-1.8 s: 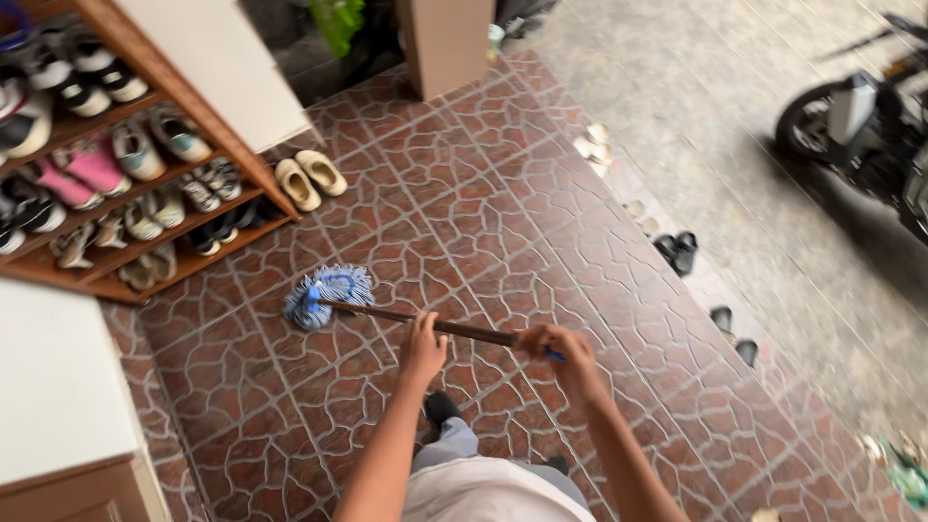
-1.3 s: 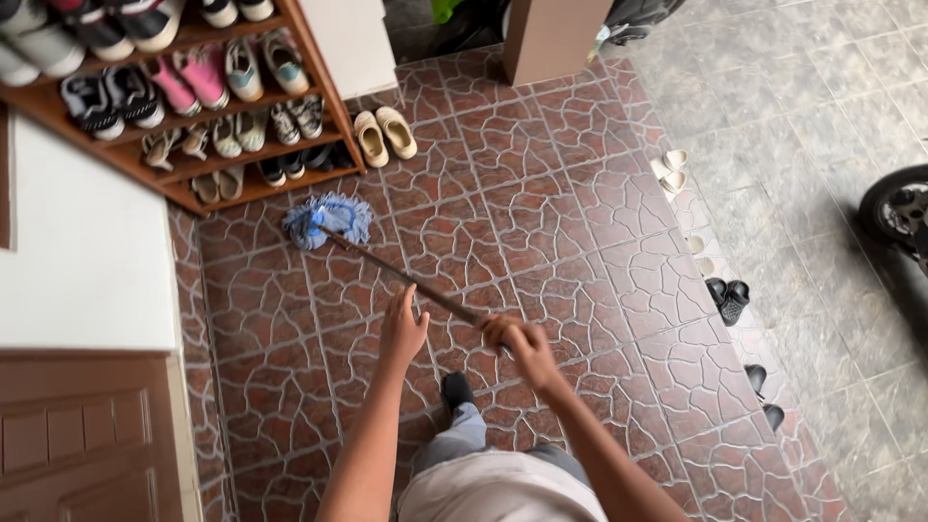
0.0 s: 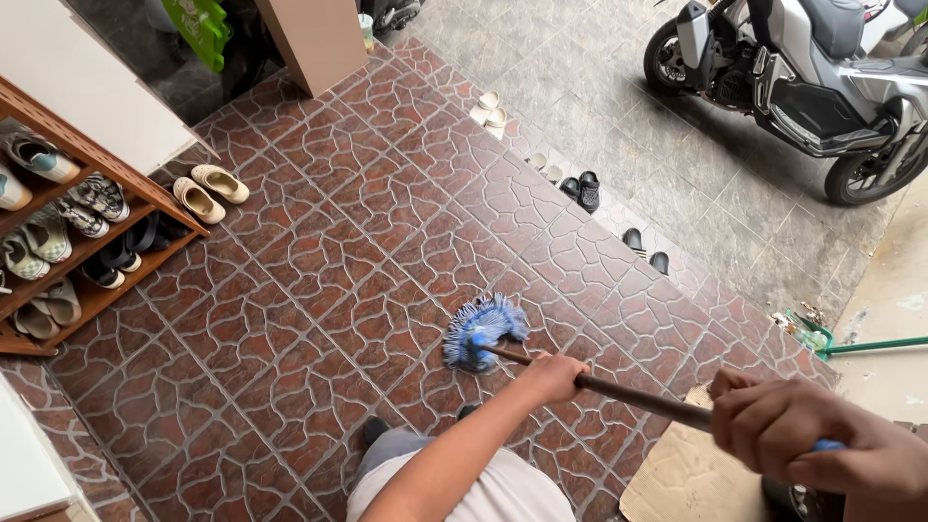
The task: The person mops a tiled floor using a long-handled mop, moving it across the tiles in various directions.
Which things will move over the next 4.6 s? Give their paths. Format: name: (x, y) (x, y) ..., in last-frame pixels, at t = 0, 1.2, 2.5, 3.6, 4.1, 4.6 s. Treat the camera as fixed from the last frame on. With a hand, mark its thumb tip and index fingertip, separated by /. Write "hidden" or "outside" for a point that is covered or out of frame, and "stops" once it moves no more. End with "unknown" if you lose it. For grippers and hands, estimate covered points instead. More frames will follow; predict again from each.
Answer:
long-handled mop with blue head: (522, 360) (161, 411) (503, 464) (229, 248) (340, 290) (526, 449)
left hand: (581, 387)/(581, 385) (263, 409)/(264, 401) (582, 506)/(571, 504) (293, 303)/(292, 287) (401, 344)/(402, 343) (522, 497)/(515, 481)
right hand: (788, 463)/(808, 466) (288, 415)/(272, 433) outside (253, 331)/(252, 336) (397, 431)/(398, 455) outside

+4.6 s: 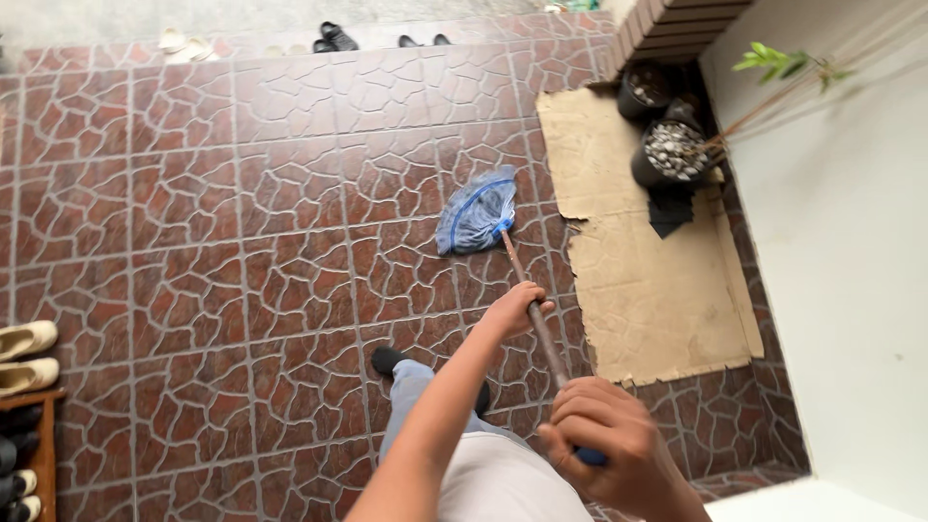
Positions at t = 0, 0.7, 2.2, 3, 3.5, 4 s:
long-handled mop with blue head: (521, 276) (449, 273) (423, 208) (403, 231) (205, 269) (65, 292)
left hand: (554, 308)/(540, 306) (517, 302)/(521, 287) (505, 216)/(495, 229) (492, 247)/(483, 245) (307, 264)/(295, 251) (227, 317)/(183, 321)
right hand: (548, 430)/(569, 436) (743, 313)/(746, 303) (597, 148)/(621, 194) (662, 221)/(680, 211) (361, 181)/(357, 202) (201, 279)/(210, 289)

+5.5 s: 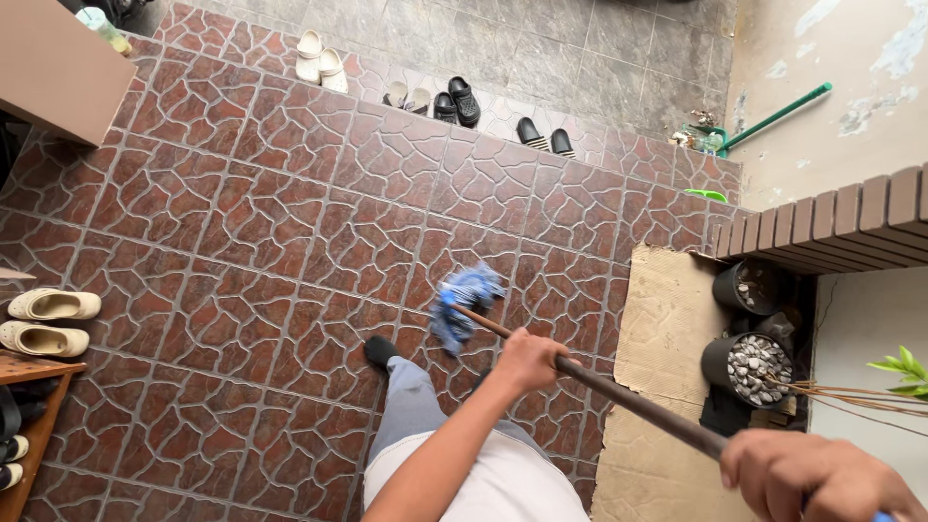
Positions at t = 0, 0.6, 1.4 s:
long-handled mop with blue head: (500, 331) (344, 254) (424, 248)
left hand: (576, 366)/(558, 367) (383, 300)/(356, 275) (483, 278)/(477, 255)
right hand: (849, 519)/outside (474, 296)/(450, 302) (634, 286)/(607, 298)

